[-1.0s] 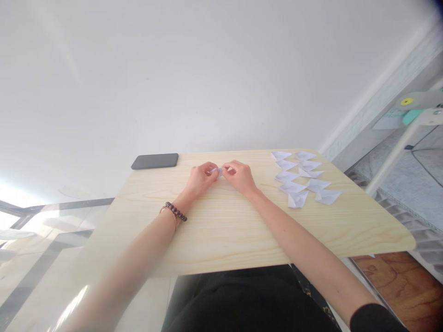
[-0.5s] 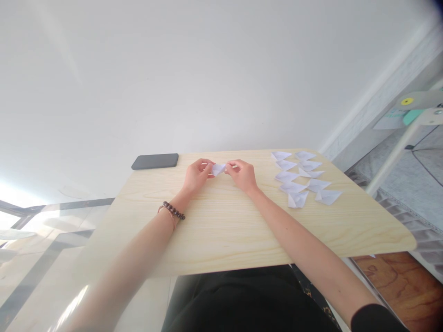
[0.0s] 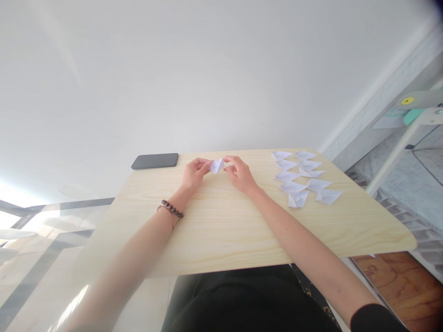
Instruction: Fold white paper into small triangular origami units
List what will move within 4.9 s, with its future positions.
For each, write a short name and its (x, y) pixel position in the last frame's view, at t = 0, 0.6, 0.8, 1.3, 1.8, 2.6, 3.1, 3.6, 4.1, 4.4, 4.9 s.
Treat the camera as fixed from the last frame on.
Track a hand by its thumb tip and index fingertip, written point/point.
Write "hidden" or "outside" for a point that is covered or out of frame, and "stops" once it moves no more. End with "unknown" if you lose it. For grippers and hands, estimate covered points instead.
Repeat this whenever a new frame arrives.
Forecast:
left hand: (211, 163)/(211, 164) (208, 162)/(208, 163) (208, 161)/(208, 164) (218, 178)/(220, 175) (216, 176)/(214, 176) (216, 170)/(217, 166) (218, 177)/(221, 174) (217, 175)/(219, 173) (215, 170)/(216, 172) (217, 175)/(217, 175) (216, 171)/(220, 176)
right hand: (229, 169)/(223, 161) (223, 174)/(223, 172) (225, 170)/(226, 171) (226, 173)/(226, 173) (224, 180)/(221, 175) (225, 172)/(224, 168) (226, 170)/(226, 170) (222, 173)/(220, 173) (223, 172)/(222, 175) (223, 173)/(221, 177) (226, 170)/(222, 175)

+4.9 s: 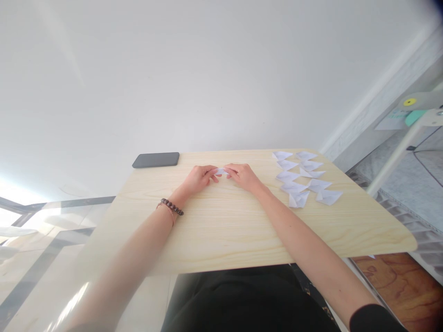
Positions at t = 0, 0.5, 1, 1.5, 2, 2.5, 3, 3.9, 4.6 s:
left hand: (217, 170)/(221, 176) (217, 171)/(213, 181) (217, 174)/(215, 184) (220, 177)/(219, 182) (218, 172)/(215, 181) (219, 176)/(219, 171) (218, 173)/(220, 174) stops

